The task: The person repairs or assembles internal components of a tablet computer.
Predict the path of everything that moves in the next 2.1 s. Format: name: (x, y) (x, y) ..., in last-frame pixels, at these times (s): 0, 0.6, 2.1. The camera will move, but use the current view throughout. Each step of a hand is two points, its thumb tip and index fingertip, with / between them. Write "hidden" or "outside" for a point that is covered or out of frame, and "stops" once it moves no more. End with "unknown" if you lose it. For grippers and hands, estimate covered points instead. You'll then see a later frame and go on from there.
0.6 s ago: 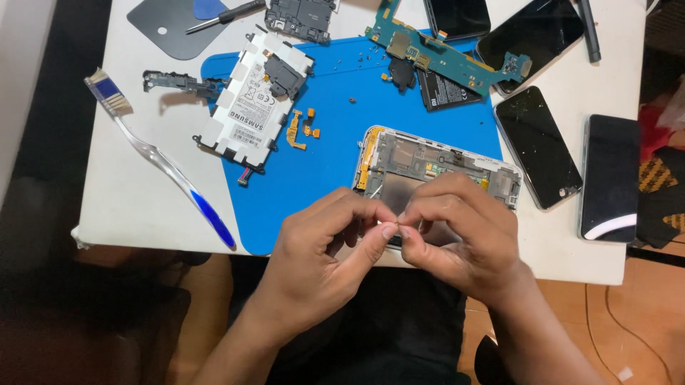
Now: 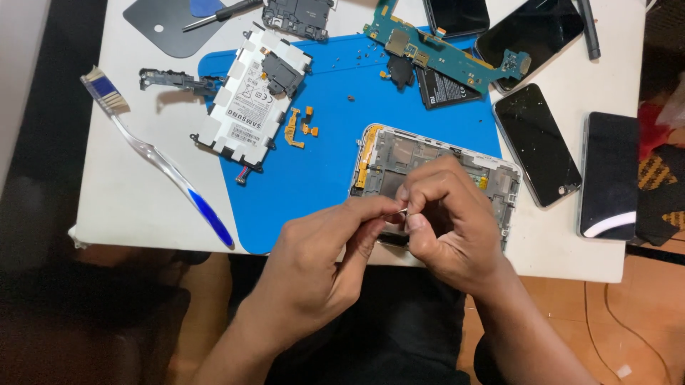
small thin white component: (402, 213) (401, 216) (385, 217)
left hand: (381, 227)/(392, 202) (372, 230)/(388, 206) (377, 230)/(379, 209)
right hand: (410, 215)/(415, 209) (408, 217)/(410, 209) (388, 218)/(396, 206)

